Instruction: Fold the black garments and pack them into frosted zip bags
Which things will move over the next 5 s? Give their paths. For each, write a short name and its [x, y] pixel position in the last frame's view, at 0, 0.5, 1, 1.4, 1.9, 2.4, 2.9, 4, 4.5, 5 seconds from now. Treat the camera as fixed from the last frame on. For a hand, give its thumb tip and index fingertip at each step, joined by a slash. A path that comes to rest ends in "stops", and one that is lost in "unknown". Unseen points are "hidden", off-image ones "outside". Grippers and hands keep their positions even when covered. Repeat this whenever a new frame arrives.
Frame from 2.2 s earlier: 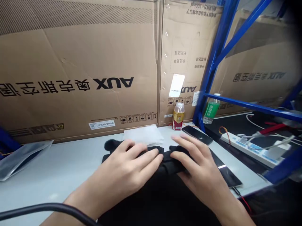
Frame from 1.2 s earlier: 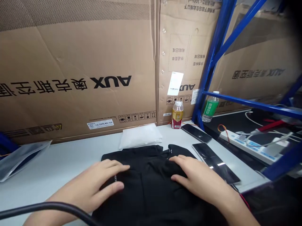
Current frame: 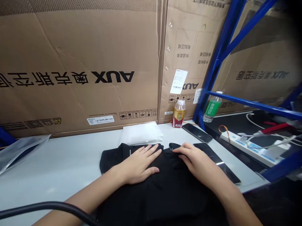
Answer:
black garment: [160, 182] [160, 177] [156, 177] [163, 178] [159, 181] [161, 182] [151, 182] [145, 177] [142, 179] [147, 187]
left hand: [160, 170]/[163, 151] [149, 160]/[154, 149] [150, 174]/[154, 151] [155, 168]/[162, 152] [148, 169]/[157, 160] [151, 176]/[161, 164] [142, 159]/[150, 155] [127, 151]/[129, 150] [109, 176]/[120, 182] [109, 197]/[120, 192]
right hand: [181, 153]/[172, 151] [181, 155]/[176, 154] [166, 168]/[158, 154] [179, 148]/[181, 152] [175, 171]/[175, 158] [183, 153]/[184, 157] [177, 182]/[167, 175] [155, 150]/[155, 148] [171, 177]/[163, 178] [193, 195]/[180, 187]

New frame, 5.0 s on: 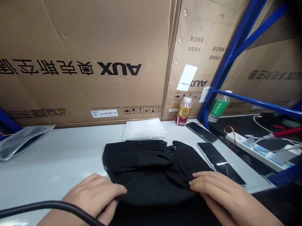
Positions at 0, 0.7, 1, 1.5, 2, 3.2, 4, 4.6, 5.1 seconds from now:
black garment: [153, 182] [159, 175] [177, 176] [166, 169] [167, 169] [152, 172] [156, 169] [149, 170] [140, 174]
frosted zip bag: [144, 130] [144, 130] [144, 130] [144, 130] [144, 130] [144, 130] [153, 134] [128, 146] [122, 160]
left hand: [115, 189]/[125, 184] [148, 171]/[157, 167] [165, 175]/[169, 173] [165, 191]/[168, 175] [157, 184]/[162, 176] [149, 179]/[159, 162] [149, 145]/[150, 151] [124, 134]/[113, 151] [132, 136]/[120, 148]
right hand: [200, 194]/[187, 185] [174, 182]/[166, 168] [194, 180]/[199, 177] [175, 170]/[170, 153] [176, 164]/[172, 160] [154, 181]/[147, 160] [171, 157]/[160, 151] [162, 172]/[154, 151] [146, 178]/[140, 164]

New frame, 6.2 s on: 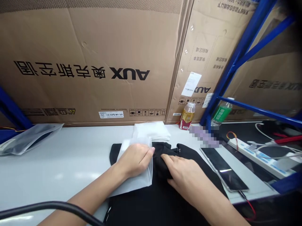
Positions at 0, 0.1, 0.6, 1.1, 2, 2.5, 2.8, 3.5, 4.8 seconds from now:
black garment: [163, 161] [164, 157] [154, 168] [149, 173] [152, 158] [166, 165] [166, 165] [165, 163] [158, 151]
frosted zip bag: [136, 173] [136, 172] [136, 170] [136, 171] [138, 146] [151, 152] [154, 152] [157, 152] [157, 145]
left hand: [153, 148]/[144, 161] [153, 147]/[144, 160] [150, 140]/[145, 158] [152, 144]/[155, 148] unknown
right hand: [175, 177]/[163, 159] [176, 168]/[167, 154] [162, 180]/[149, 164] [149, 182]/[135, 166] [160, 159]/[150, 144] [172, 167]/[165, 157] [183, 160]/[170, 156] [178, 156]/[175, 160] [185, 159]/[170, 150]

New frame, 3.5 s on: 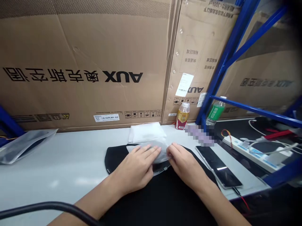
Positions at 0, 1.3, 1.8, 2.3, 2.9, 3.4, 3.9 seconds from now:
black garment: [158, 164] [151, 153] [152, 154] [154, 158] [155, 161] [157, 156] [101, 143]
frosted zip bag: [151, 154] [149, 147] [154, 151] [154, 155] [154, 158] [156, 152] [93, 142]
left hand: [146, 165]/[161, 151] [129, 154]/[143, 152] [138, 166]/[143, 168] unknown
right hand: [171, 156]/[168, 161] [179, 159]/[163, 151] [147, 168]/[144, 170] [190, 158]/[186, 156] [164, 182]/[155, 157] [180, 160]/[169, 156] [187, 153]/[187, 146]

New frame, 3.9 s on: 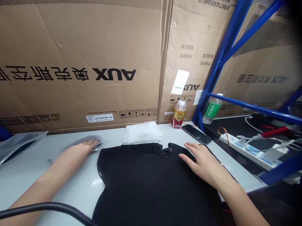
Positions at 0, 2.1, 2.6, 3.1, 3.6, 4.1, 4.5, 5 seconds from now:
black garment: [92, 146] [81, 150] stops
black garment: [156, 185] [152, 179] [160, 182] [171, 176] [151, 180] [146, 178] [149, 175] [148, 171]
frosted zip bag: [83, 144] [76, 147] stops
left hand: [85, 146]/[97, 142] [103, 183]/[118, 173] [147, 195]/[155, 175] [154, 194]/[163, 173] [142, 204]/[155, 186] [132, 177]/[138, 177] [130, 170]/[136, 170] [126, 157]/[129, 162]
right hand: [182, 153]/[183, 146] [183, 169]/[181, 162] [188, 177]/[189, 166] [201, 159]/[205, 155] [165, 184]/[155, 171] [162, 177]/[154, 164] [173, 163]/[180, 163] [170, 154]/[171, 151]

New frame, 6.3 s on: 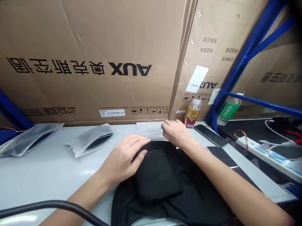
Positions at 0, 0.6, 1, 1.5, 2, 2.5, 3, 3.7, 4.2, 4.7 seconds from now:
black garment: [156, 175] [167, 183] [164, 176] [173, 166] [165, 174] [158, 184] [149, 187] [149, 183] [152, 165] [155, 159]
frosted zip bag: [152, 130] [139, 187] [128, 182] [129, 181] [131, 190] [132, 187] [132, 183] [135, 161] [139, 146] [147, 138]
left hand: [146, 152]/[153, 144] [150, 175]/[160, 168] [139, 156]/[128, 168] [137, 153]/[128, 167] [147, 159]/[140, 172] [152, 155]/[144, 168] [154, 162]/[145, 176] [150, 164]/[153, 150] [140, 171]/[153, 155] [138, 157]/[151, 149]
right hand: [164, 131]/[163, 131] [160, 160]/[165, 158] [161, 158]/[175, 165] [176, 153]/[183, 144] [168, 164]/[172, 151] [165, 203]/[155, 182] [145, 209]/[139, 192] [163, 185]/[144, 171] [164, 166]/[150, 150] [172, 152]/[161, 151]

